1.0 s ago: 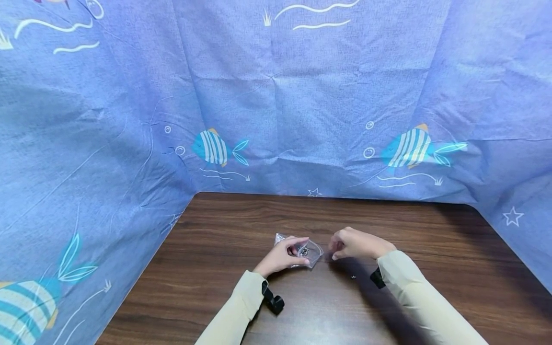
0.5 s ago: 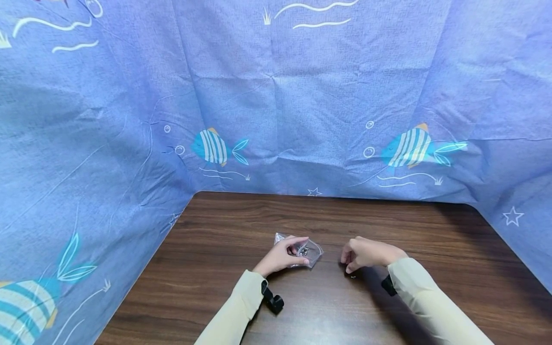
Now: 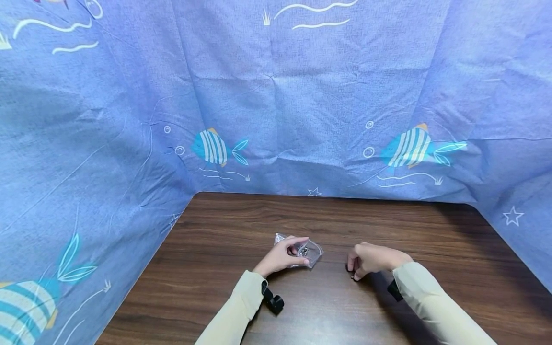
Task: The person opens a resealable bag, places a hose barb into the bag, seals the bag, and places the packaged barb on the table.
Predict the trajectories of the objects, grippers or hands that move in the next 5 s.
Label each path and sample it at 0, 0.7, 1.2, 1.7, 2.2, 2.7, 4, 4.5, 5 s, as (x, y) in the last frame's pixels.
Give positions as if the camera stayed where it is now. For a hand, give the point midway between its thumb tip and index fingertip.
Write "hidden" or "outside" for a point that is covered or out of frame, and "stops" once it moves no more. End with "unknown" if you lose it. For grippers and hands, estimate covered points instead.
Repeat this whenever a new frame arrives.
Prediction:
small metal hose barb: (353, 278) (352, 277) (349, 272) (336, 261) (325, 251) hidden hidden hidden hidden
right hand: (355, 279) (354, 280) (351, 276) (340, 264) (326, 253) (319, 249) (315, 251) (319, 260) (316, 270)

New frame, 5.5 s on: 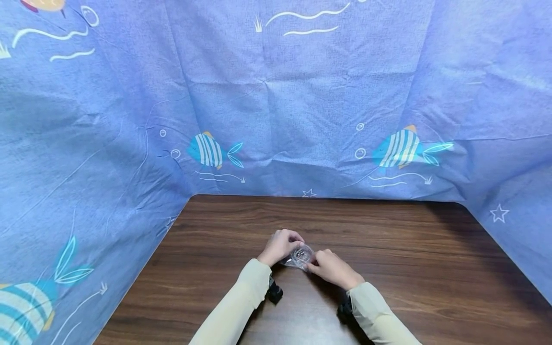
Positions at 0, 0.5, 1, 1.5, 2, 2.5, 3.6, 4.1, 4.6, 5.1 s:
clear resealable plastic bag: (298, 256) (295, 255) (296, 259) (300, 255) (304, 246) (310, 239) stops
left hand: (305, 245) (301, 242) (298, 240) (297, 234) (298, 226) (298, 220) (297, 220) (299, 221) stops
right hand: (309, 271) (314, 264) (321, 252) (325, 241) (327, 231) (329, 223) (329, 224) (328, 223) (324, 224) (323, 225)

